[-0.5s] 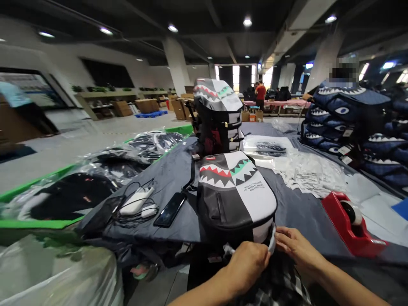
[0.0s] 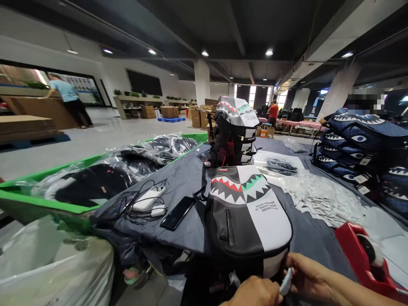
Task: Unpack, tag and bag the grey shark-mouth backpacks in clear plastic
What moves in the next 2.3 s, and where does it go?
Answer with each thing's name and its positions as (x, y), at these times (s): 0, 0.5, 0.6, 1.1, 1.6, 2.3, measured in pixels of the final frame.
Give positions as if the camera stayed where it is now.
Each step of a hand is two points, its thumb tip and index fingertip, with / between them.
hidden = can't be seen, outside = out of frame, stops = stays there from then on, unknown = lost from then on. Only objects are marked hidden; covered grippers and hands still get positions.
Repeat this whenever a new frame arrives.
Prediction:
grey and black shark-mouth backpack: (245, 217) (245, 207) (245, 206) (240, 206) (243, 207) (248, 208)
long translucent handle wrap: (286, 281) (282, 263) (280, 260) (273, 262) (276, 264) (277, 268)
left hand: (282, 299)/(278, 302) (278, 273)/(276, 287) (278, 273)/(274, 288) (265, 273)/(262, 273) (268, 276)/(265, 279) outside/(271, 278)

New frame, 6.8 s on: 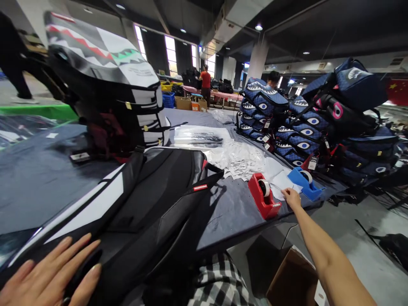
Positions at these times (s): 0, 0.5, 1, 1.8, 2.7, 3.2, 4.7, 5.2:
grey and black shark-mouth backpack: (127, 217) (127, 217) (127, 217) (127, 217) (127, 217) (127, 217) (149, 200) (147, 192)
small translucent wrapping sheet: (282, 187) (240, 259) (212, 252) (188, 291) (188, 284) hidden (196, 287) (201, 276)
right hand: (281, 185)/(284, 193) (239, 250)/(246, 255) (204, 257)/(211, 250) (185, 289)/(179, 299) outside outside (195, 266)/(193, 272) (200, 262)/(186, 271)

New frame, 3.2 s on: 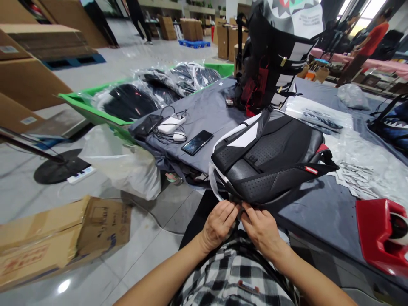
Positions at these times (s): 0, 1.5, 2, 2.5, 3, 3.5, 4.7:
grey and black shark-mouth backpack: (268, 157) (269, 156) (260, 150) stops
small translucent wrapping sheet: hidden (275, 242) (272, 236) (273, 219) (248, 198) (248, 197) (236, 199)
left hand: (234, 216)/(241, 209) (237, 203)/(241, 202) (227, 201)/(227, 196) (238, 198)/(239, 203) (248, 215)/(252, 215) (236, 195)/(233, 192) (240, 196)/(241, 196)
right hand: (245, 218)/(241, 214) (285, 231)/(275, 230) (277, 228)/(264, 222) (279, 208)/(272, 208) (249, 191)/(255, 204) (243, 196)/(244, 200) (237, 198)/(237, 202)

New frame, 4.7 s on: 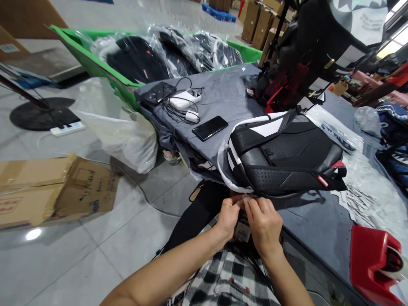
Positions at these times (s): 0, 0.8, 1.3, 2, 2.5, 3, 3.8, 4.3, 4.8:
small translucent wrapping sheet: (245, 201) (254, 203) (252, 203) (254, 203) (248, 205) (249, 203) (254, 204) (253, 203) (255, 208)
left hand: (251, 200)/(250, 199) (253, 199)/(248, 203) (257, 203)/(254, 201) (258, 206)/(257, 200) (255, 207)/(246, 200) (257, 207)/(246, 202) (262, 209)/(254, 205) (258, 209)/(255, 206) (255, 199)/(251, 205)
right hand: (250, 201)/(247, 205) (255, 198)/(256, 202) (249, 205)/(250, 204) (259, 200)/(254, 205) (364, 268)/(355, 267) outside/(395, 302) (276, 220)/(275, 226) (264, 203)/(262, 210) (267, 207)/(262, 209)

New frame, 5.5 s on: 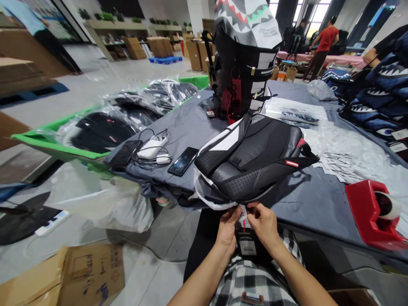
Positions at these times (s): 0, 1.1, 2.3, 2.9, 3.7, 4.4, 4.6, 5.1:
grey and black shark-mouth backpack: (250, 162) (279, 185) (266, 172) (281, 175) (277, 174) (272, 174) (264, 174) (264, 179)
left hand: (242, 208)/(242, 207) (260, 135)/(251, 122) (217, 129)/(220, 136) (264, 105)/(252, 113) (309, 142)/(320, 140) (268, 217)/(263, 215) (276, 169)/(276, 172) (263, 147)/(262, 130)
right hand: (249, 212)/(247, 211) (333, 211)/(330, 203) (233, 140)/(233, 146) (257, 169)/(257, 174) (326, 123)/(328, 127) (289, 121)/(291, 129) (278, 130)/(285, 130) (278, 139)/(282, 134)

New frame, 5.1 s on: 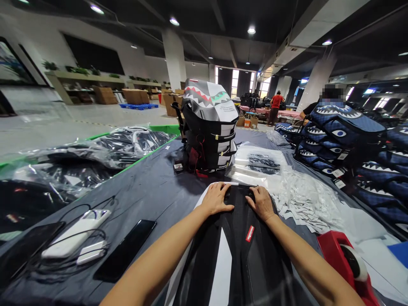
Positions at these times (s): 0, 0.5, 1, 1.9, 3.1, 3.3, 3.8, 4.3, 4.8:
grey and black shark-mouth backpack: (236, 259) (231, 277) (227, 286) (240, 255) (243, 237) (240, 237) (242, 247) (239, 253) (229, 245)
left hand: (233, 207)/(231, 187) (232, 199)/(229, 191) (226, 214)/(225, 204) (249, 217)/(242, 201) (249, 220)/(243, 200) (248, 219)/(243, 199) (246, 217)/(241, 199) (238, 201)/(240, 195) (255, 269)/(245, 276)
right hand: (247, 196)/(250, 189) (249, 207)/(248, 200) (246, 214)/(244, 206) (258, 192)/(254, 183) (217, 186)/(212, 182) (214, 191)/(213, 188) (215, 194)/(210, 189) (220, 209)/(216, 204) (233, 221)/(234, 223)

